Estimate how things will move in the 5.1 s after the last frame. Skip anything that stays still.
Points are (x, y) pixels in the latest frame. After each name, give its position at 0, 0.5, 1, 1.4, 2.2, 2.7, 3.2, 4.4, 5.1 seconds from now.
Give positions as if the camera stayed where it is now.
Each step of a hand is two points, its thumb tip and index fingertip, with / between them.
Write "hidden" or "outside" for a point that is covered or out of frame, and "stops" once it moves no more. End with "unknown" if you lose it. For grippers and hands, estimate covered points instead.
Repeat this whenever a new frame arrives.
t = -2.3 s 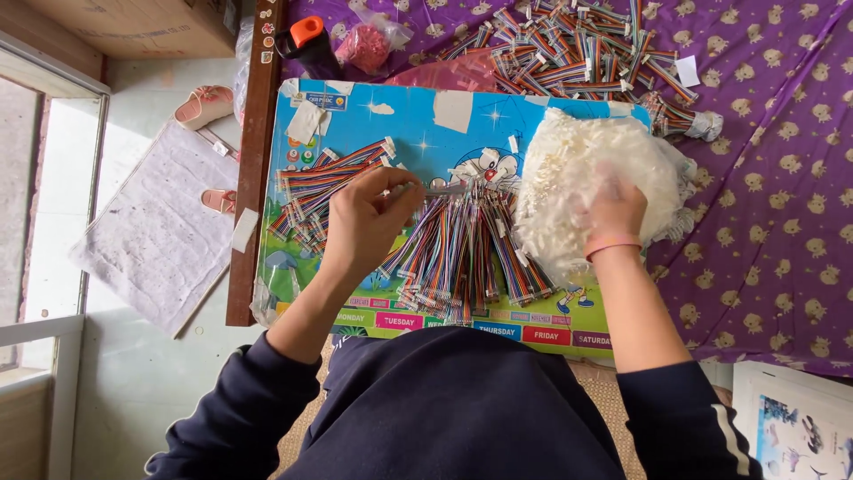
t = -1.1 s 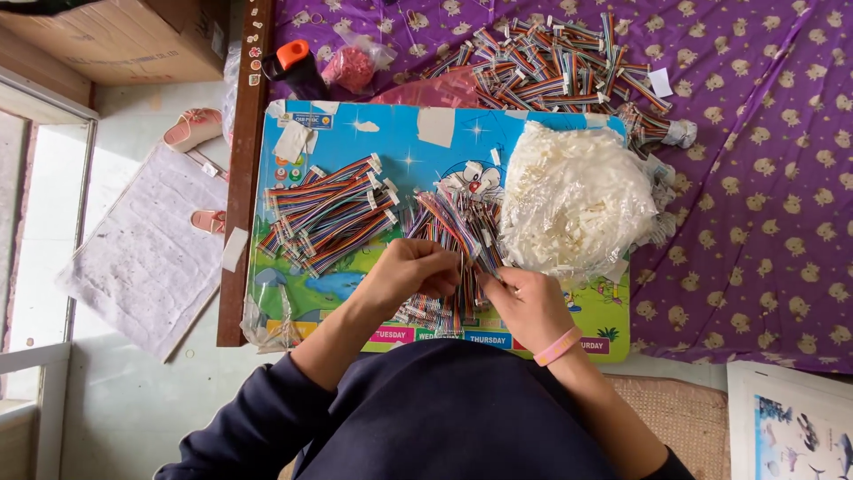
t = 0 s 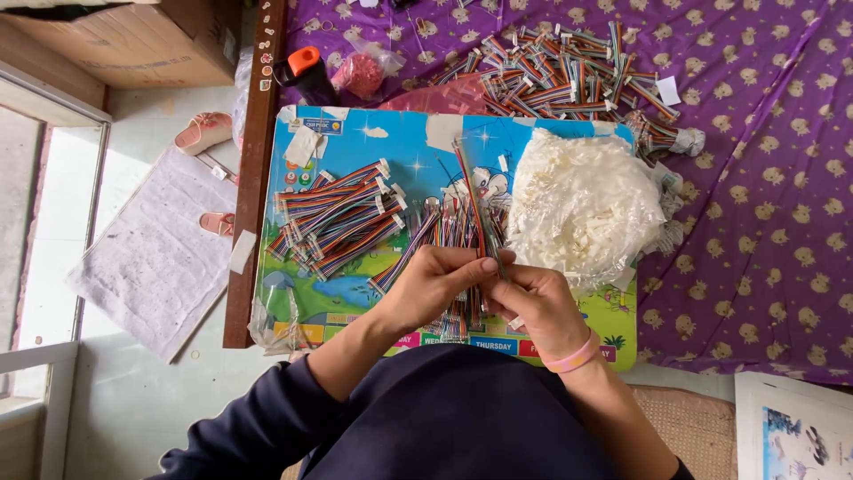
multicolored ribbon cable: (475, 213) (443, 257) (443, 311) (447, 309) (430, 280) (438, 299) (416, 290) (398, 287) (398, 286)
handful of white plastic connectors: (514, 317) (519, 331) (519, 284) (519, 283) (510, 270) (505, 286) (500, 289) (524, 287) (524, 286)
left hand: (496, 257)/(498, 294) (449, 195)/(457, 208) (492, 276)/(486, 293) (490, 268)/(490, 291) (467, 250)/(472, 264) (476, 286)/(477, 298) (468, 268)/(467, 284) (457, 287)/(457, 297) (458, 280)/(454, 295)
right hand: (483, 279)/(488, 297) (474, 295)/(474, 321) (481, 234)/(479, 261) (487, 231)/(485, 255) (501, 247)/(479, 231) (482, 259)/(466, 243) (479, 258)/(457, 246) (490, 276)/(477, 267) (482, 276)/(476, 270)

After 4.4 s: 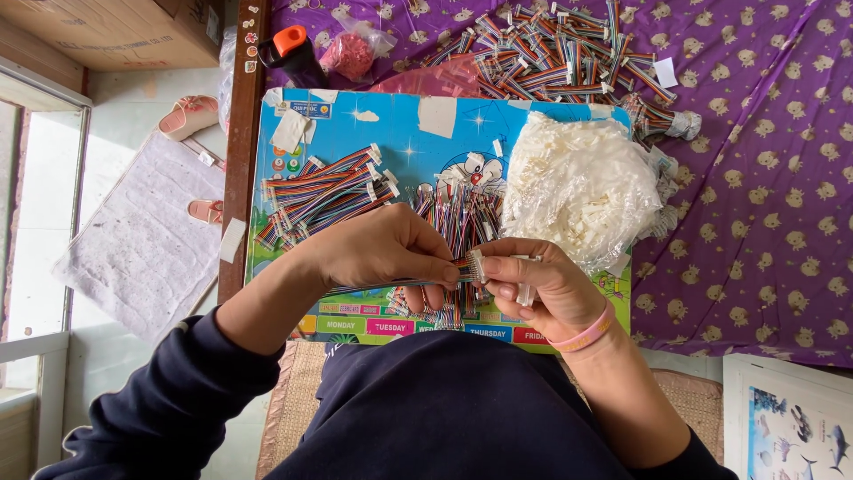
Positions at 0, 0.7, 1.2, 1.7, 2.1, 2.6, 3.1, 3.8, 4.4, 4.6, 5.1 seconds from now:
multicolored ribbon cable: (397, 280) (397, 280) (392, 275) (395, 281) (390, 288) (397, 280) (397, 272) (397, 272) (393, 262) (397, 261) (390, 256)
left hand: (458, 280)/(457, 291) (459, 273)/(454, 288) (459, 272)/(459, 293) (449, 245)/(445, 267) (450, 254)/(445, 285) (455, 249)/(452, 265) (455, 257)/(438, 258) (449, 257)/(435, 263) (451, 258)/(437, 264) (452, 258)/(440, 263) (454, 251)/(444, 261)
right hand: (491, 269)/(477, 259) (482, 269)/(476, 263) (469, 264)/(466, 260) (480, 264)/(476, 259) (480, 273)/(474, 267) (478, 268)/(473, 261) (486, 268)/(481, 262) stops

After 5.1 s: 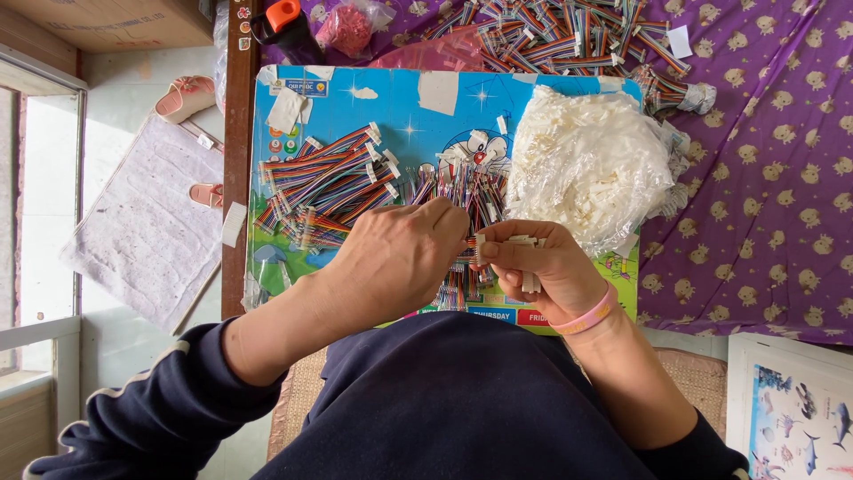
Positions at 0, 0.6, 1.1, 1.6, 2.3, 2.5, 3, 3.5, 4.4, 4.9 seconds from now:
multicolored ribbon cable: (389, 239) (391, 242) (392, 243) (394, 236) (348, 213) (339, 206) hidden hidden hidden hidden
multicolored ribbon cable: hidden hidden hidden hidden hidden hidden (415, 224) (465, 163) (439, 192) (450, 266)
handful of white plastic connectors: (528, 263) (518, 260) (514, 259) (513, 255) (508, 250) (529, 229) (475, 286) (489, 274) (511, 255) (526, 242)
left hand: (454, 234)/(444, 244) (457, 241)/(447, 262) (456, 238)/(448, 256) (453, 237)/(440, 250) (419, 208)/(420, 207) (389, 198)/(383, 180) (417, 200)/(418, 206) (462, 225)/(461, 248) (423, 127)/(440, 135) (497, 220)/(493, 239)
right hand: (489, 250)/(482, 242) (477, 245)/(476, 239) (473, 244)/(471, 236) (473, 236)/(473, 229) (480, 208)/(468, 213) (537, 171)/(498, 196) (432, 259)/(433, 275) (458, 242)/(470, 268) (453, 268)/(478, 296) (492, 191)/(481, 204)

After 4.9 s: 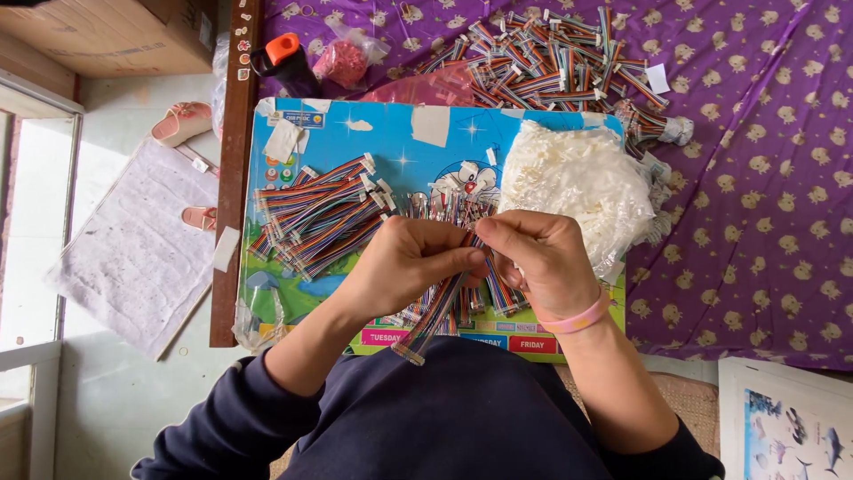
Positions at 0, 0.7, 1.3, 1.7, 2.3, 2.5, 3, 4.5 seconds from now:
multicolored ribbon cable: (444, 296) (440, 302) (435, 301) (434, 307) (411, 290) (422, 302) (408, 292) (389, 276)
handful of white plastic connectors: (517, 273) (522, 280) (514, 286) (512, 285) (503, 272) (499, 281) (498, 297) (507, 294)
left hand: (490, 254)/(486, 271) (486, 262)/(473, 288) (475, 262)/(470, 284) (478, 269)/(476, 288) (459, 263)/(464, 274) (470, 283)/(471, 294) (459, 266)/(460, 277) (451, 278)/(445, 295)
right hand: (484, 223)/(474, 236) (491, 233)/(473, 228) (483, 245)/(471, 236) (484, 245)/(468, 240) (491, 253)/(467, 227) (480, 254)/(467, 231) (473, 275)/(458, 260) (465, 272)/(464, 262)

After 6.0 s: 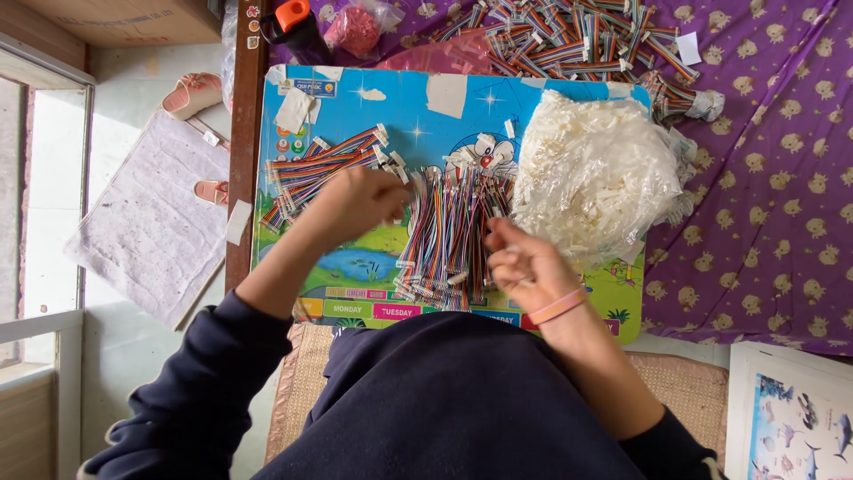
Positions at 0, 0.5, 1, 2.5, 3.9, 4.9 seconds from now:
multicolored ribbon cable: hidden (455, 242) (454, 192) (451, 180) (461, 264) (453, 262)
left hand: (403, 197)/(406, 209) (447, 245)/(438, 254) (478, 246)/(480, 265) (492, 238)/(500, 238) (510, 233)/(507, 246) (511, 233)/(512, 246)
right hand: (501, 225)/(492, 221) (475, 252)/(473, 271) (466, 266)/(469, 277) (470, 263)/(491, 296) (510, 200)/(498, 211) (507, 202)/(514, 238)

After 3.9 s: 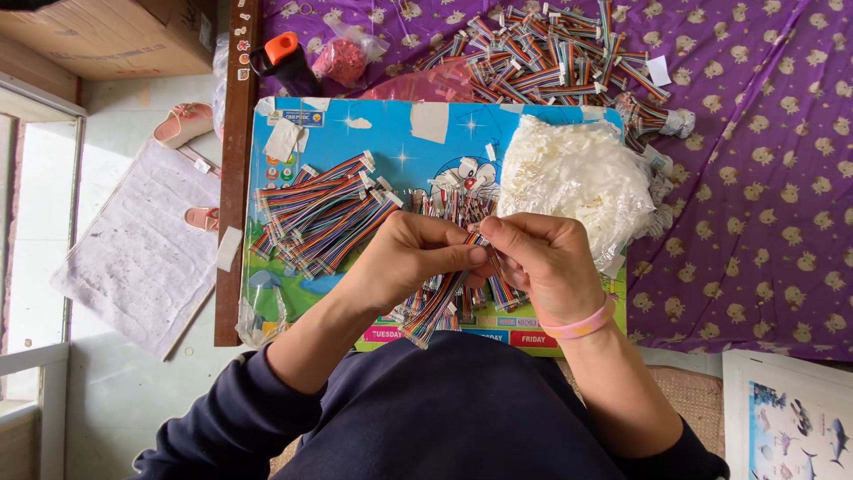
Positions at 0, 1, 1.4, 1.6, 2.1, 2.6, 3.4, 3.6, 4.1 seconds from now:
multicolored ribbon cable: (446, 287) (439, 286) (433, 281) (420, 295) (425, 301) (426, 303) (394, 308) stops
handful of white plastic connectors: hidden (518, 290) (510, 280) (506, 278) (497, 292) (501, 297) (518, 289) stops
left hand: (491, 257)/(489, 269) (492, 257)/(494, 269) (470, 251)/(475, 262) (466, 268)/(466, 281) (475, 285)/(472, 296) (474, 287)/(474, 298) (455, 303)/(460, 308) stops
right hand: (491, 225)/(481, 235) (489, 226)/(497, 261) (494, 225)/(474, 236) (488, 252)/(466, 220) (486, 250)/(480, 259) (484, 254)/(472, 261) (481, 284)/(467, 268) stops

